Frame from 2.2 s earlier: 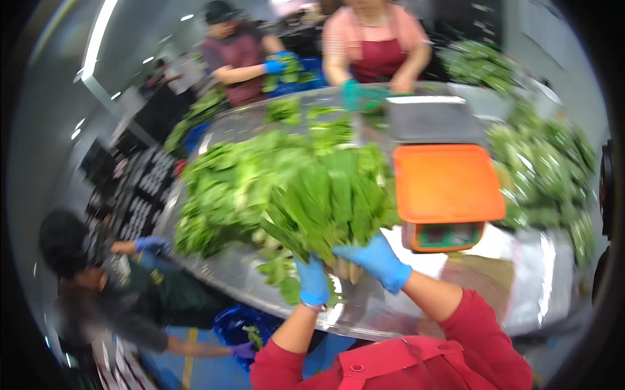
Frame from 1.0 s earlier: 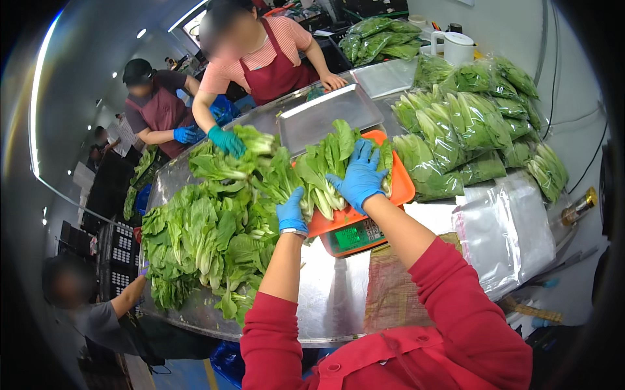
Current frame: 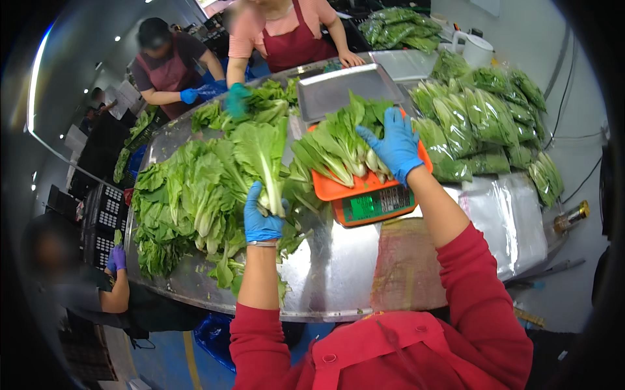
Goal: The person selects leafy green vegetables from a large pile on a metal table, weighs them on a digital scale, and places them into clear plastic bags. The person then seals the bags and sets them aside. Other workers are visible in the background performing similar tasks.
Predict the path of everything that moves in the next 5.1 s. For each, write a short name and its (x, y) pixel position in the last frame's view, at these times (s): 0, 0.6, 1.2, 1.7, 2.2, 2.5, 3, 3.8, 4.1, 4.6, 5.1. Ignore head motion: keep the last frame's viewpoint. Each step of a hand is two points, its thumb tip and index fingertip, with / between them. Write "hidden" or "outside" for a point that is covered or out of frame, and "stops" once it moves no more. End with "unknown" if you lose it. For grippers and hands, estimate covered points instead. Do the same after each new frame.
large bunch of leafy greens: (347, 144) (347, 144) (347, 144) (358, 135) (341, 143) (345, 129) (415, 261) (421, 256) (408, 247) (414, 245) (399, 257)
small bunch of leafy greens: (262, 158) (277, 270) (329, 277) stops
red woven mesh sheet: (408, 265) (408, 265) (408, 265) (408, 265) (408, 265) (408, 265) (408, 265) (407, 275) (404, 260) (421, 269) (426, 267)
left hand: (256, 185)/(265, 181) (292, 294)/(279, 283) (307, 273)/(279, 257) (348, 135)/(342, 151) (364, 178)/(365, 159) (363, 175)/(364, 161) (446, 264)/(457, 284) (429, 305)/(427, 301) (430, 277)/(429, 267) (428, 267)/(425, 261) (427, 290)/(440, 235)
right hand: (359, 132)/(393, 108) (426, 152)/(434, 139) (426, 151)/(426, 145) (370, 131)/(369, 135) (379, 168)/(372, 132) (391, 167)/(383, 127) (460, 261)/(438, 234) (443, 274)/(440, 224) (437, 274)/(438, 232) (439, 240)/(435, 235) (436, 268)/(439, 250)

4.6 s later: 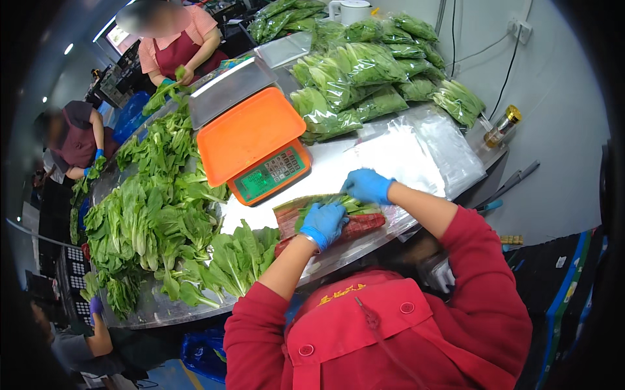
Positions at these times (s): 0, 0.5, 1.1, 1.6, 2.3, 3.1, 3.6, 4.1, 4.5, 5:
large bunch of leafy greens: (332, 207) (321, 220) (352, 215) (345, 209) (352, 188) (343, 169) (312, 165) (318, 168) (329, 202) (327, 186)
red woven mesh sheet: (332, 222) (332, 217) (343, 225) (344, 219) (356, 202) (359, 207) (337, 210) (337, 216) (341, 231) (340, 218)
clear plastic bag: (400, 168) (400, 168) (400, 168) (402, 166) (401, 160) (369, 138) (329, 151) (333, 152) (342, 184) (333, 171)
left hand: (346, 221)/(341, 216) (354, 243)/(345, 186) (352, 236)/(346, 199) (333, 227)/(339, 193) (349, 205)/(348, 175) (354, 178)/(342, 159) (323, 179)/(306, 160) (326, 184)/(313, 163) (331, 216)/(327, 191) (331, 197)/(323, 178)
right hand: (349, 192)/(344, 189) (352, 219)/(348, 201) (389, 174)/(394, 179) (377, 182)/(384, 177) (382, 174)/(382, 178) (384, 186)/(397, 167) (340, 262)/(344, 251) (350, 199)/(352, 193) (329, 268)/(333, 258) (303, 255)/(297, 246)

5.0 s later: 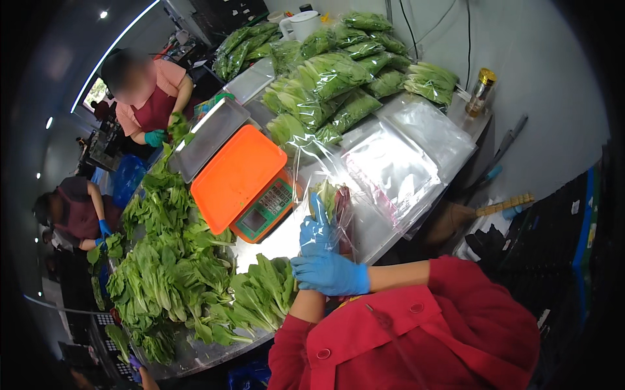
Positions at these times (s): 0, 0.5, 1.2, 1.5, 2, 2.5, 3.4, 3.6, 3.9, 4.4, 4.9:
large bunch of leafy greens: (324, 205) (322, 182) (338, 182) (335, 184) (337, 209) (340, 217) (375, 172) (346, 136) (337, 199) (320, 170) (345, 210)
red woven mesh sheet: (342, 234) (344, 226) (352, 198) (345, 206) (345, 211) (118, 167) (317, 254) stops
clear plastic bag: (320, 195) (323, 217) (336, 187) (340, 196) (339, 203) (332, 207) (352, 126) (335, 101) (330, 183) (308, 133) (356, 226)
left hand: (330, 215)/(318, 199) (329, 196)/(311, 171) (332, 212)/(332, 201) (326, 203)/(317, 205) (311, 218)/(308, 216) (117, 317)/(98, 301) (261, 111)/(264, 102) (163, 67)/(187, 50) (262, 200)/(266, 194) (226, 155)/(231, 147) (356, 297)/(363, 289)
right hand: (315, 276)/(306, 270) (352, 206)/(327, 207) (373, 214)/(331, 232) (354, 206)/(331, 176) (374, 182)/(368, 171) (375, 173)/(372, 160) outside/(405, 2) outside (389, 114)/(387, 108) (345, 75)/(347, 81) (361, 217)/(365, 208)

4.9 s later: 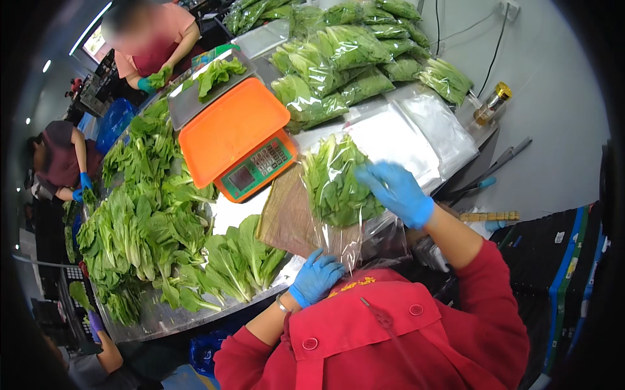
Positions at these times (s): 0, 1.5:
left hand: (336, 278)/(344, 271) (323, 269)/(327, 270)
right hand: (358, 193)/(362, 185) (339, 295)/(323, 275)

